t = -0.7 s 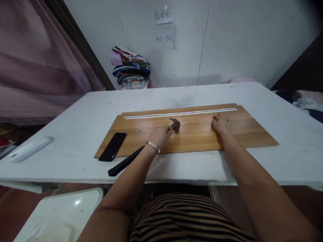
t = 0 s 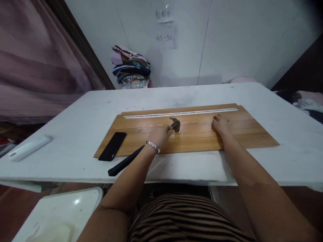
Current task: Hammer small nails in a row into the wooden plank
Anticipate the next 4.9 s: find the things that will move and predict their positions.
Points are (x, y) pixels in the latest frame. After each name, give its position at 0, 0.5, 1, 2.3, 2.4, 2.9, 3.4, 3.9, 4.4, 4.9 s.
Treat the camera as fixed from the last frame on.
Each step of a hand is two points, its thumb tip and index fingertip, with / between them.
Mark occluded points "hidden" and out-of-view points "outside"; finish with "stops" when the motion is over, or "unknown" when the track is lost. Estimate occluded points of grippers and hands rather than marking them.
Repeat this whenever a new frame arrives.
claw hammer with yellow and black handle: (175, 125) (174, 126) (174, 125) (175, 124) (175, 126) (175, 120) (175, 108) (178, 111) (183, 116) (182, 122)
left hand: (172, 130)/(169, 132) (172, 131)/(169, 133) (172, 131)/(169, 132) (172, 130)/(169, 132) (172, 131)/(169, 133) (173, 123)/(173, 129) unknown
right hand: (215, 119)/(212, 119) (215, 119)/(212, 119) (215, 119)/(212, 119) (215, 119)/(212, 119) (215, 119)/(211, 120) (202, 117)/(200, 114) (173, 113)/(173, 115) (177, 116)/(177, 117) (179, 121)/(186, 124) (182, 128)/(183, 129)

